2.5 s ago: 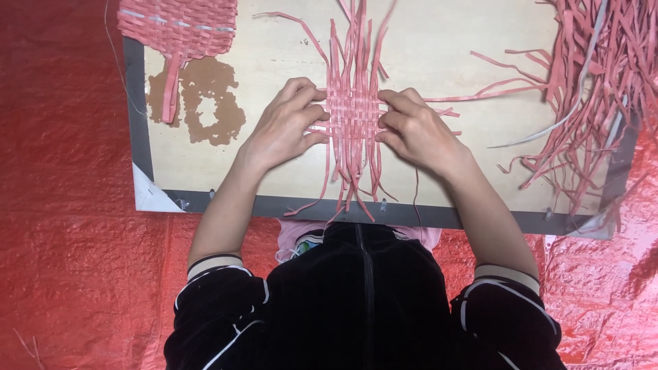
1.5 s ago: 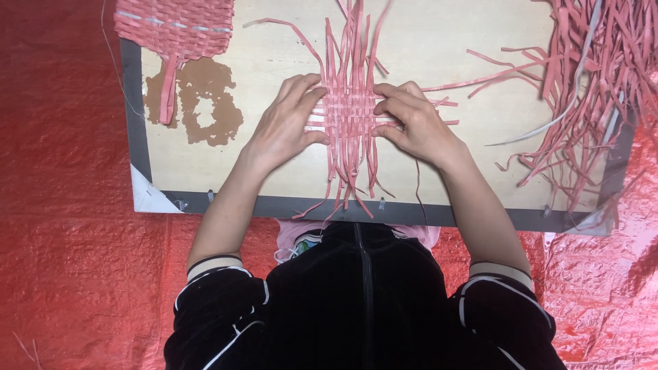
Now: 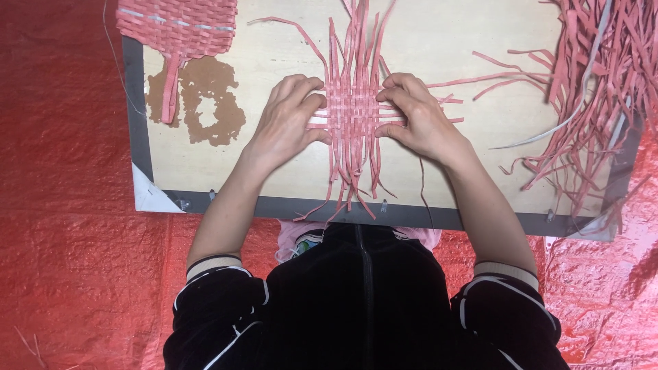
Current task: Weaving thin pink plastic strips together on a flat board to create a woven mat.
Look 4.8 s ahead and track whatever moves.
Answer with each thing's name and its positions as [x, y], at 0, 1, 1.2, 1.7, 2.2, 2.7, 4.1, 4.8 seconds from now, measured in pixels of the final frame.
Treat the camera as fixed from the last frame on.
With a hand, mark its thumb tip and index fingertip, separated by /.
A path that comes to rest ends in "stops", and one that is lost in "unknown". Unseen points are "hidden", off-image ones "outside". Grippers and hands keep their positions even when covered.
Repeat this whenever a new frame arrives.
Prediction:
left hand: [332, 140]/[323, 107] [331, 142]/[324, 100] [331, 143]/[326, 99] [332, 142]/[319, 116] [334, 140]/[320, 118] [334, 142]/[320, 118] [328, 132]/[321, 117] [345, 127]/[329, 93]
right hand: [375, 134]/[379, 100] [387, 104]/[380, 102] [382, 103]/[383, 108] [384, 114]/[388, 111] [381, 109]/[387, 113] [383, 134]/[383, 119] [372, 131]/[381, 124] [365, 130]/[366, 95]

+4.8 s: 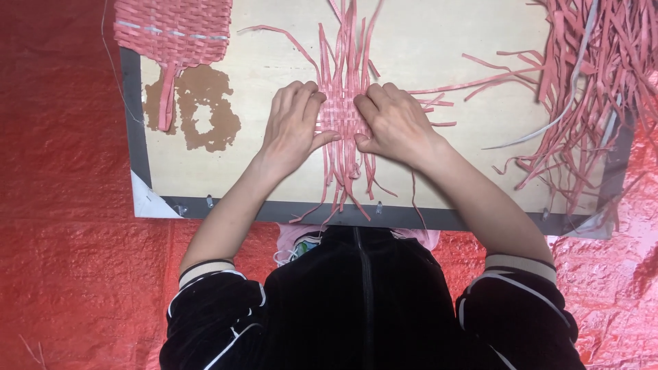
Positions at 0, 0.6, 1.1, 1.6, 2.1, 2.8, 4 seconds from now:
left hand: [340, 131]/[324, 98] [341, 112]/[327, 95] [347, 112]/[328, 93] [344, 113]/[329, 89] [344, 114]/[326, 83] [343, 112]/[327, 83] [342, 110]/[332, 87]
right hand: [360, 133]/[361, 99] [365, 134]/[356, 97] [363, 134]/[353, 98] [363, 134]/[349, 77] [364, 129]/[358, 83] [365, 128]/[362, 78] [367, 134]/[349, 78]

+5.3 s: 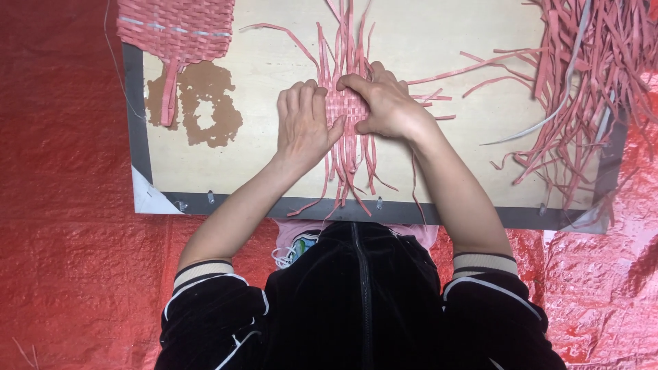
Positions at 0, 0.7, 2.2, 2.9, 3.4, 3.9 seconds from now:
right hand: [365, 134]/[341, 84] [366, 132]/[352, 80] [368, 133]/[358, 67] [363, 134]/[351, 76] [362, 133]/[354, 80] [364, 134]/[354, 82]

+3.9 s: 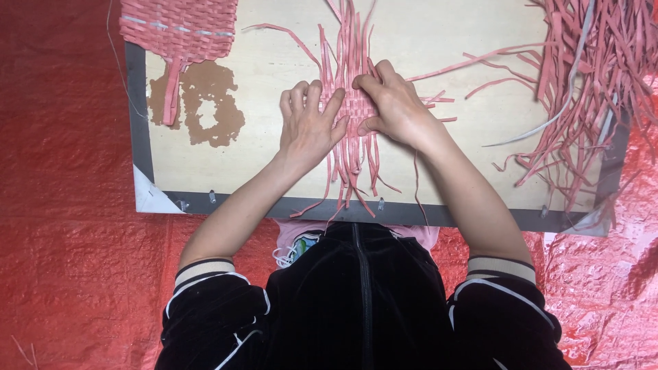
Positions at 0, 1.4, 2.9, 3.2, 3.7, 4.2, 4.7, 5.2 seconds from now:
left hand: [344, 116]/[339, 88] [343, 115]/[337, 92] [348, 112]/[334, 85] [349, 114]/[336, 85] [326, 142]/[319, 118] [322, 136]/[312, 127] [336, 141]/[323, 122] [324, 145]/[318, 126]
right hand: [367, 134]/[357, 82] [359, 133]/[358, 87] [367, 139]/[367, 93] [366, 138]/[367, 97] [374, 141]/[370, 111] [375, 136]/[371, 115] [367, 141]/[372, 116] [364, 133]/[374, 120]

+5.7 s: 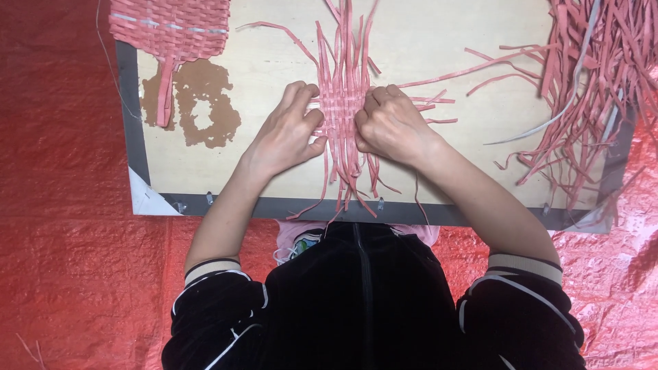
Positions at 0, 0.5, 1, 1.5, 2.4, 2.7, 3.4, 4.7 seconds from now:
left hand: [319, 136]/[313, 123] [319, 137]/[312, 123] [330, 143]/[320, 115] [332, 143]/[317, 114] [333, 146]/[313, 110] [334, 146]/[313, 111] [333, 150]/[318, 95] [342, 111]/[356, 111]
right hand: [358, 130]/[371, 117] [354, 123]/[368, 114] [355, 122]/[358, 110] [354, 124]/[360, 115] [355, 128]/[355, 107] [354, 128]/[354, 108] [362, 132]/[360, 104] [372, 125]/[364, 103]

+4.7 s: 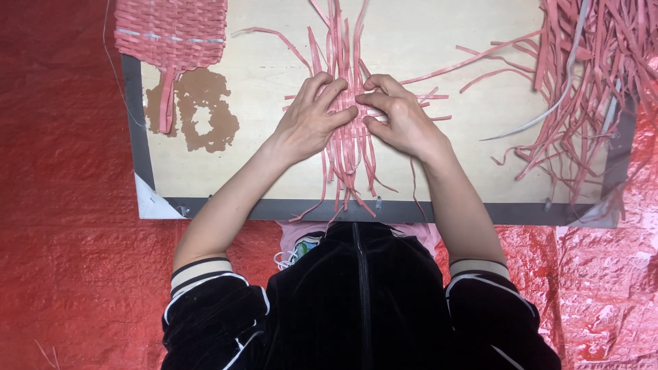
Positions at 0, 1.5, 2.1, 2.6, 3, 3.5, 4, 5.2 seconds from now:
left hand: [339, 110]/[354, 110] [352, 124]/[355, 123] [352, 120]/[357, 120] [353, 119]/[361, 121] [343, 112]/[361, 111] [333, 112]/[359, 98] [340, 112]/[359, 98] [312, 107]/[312, 89]

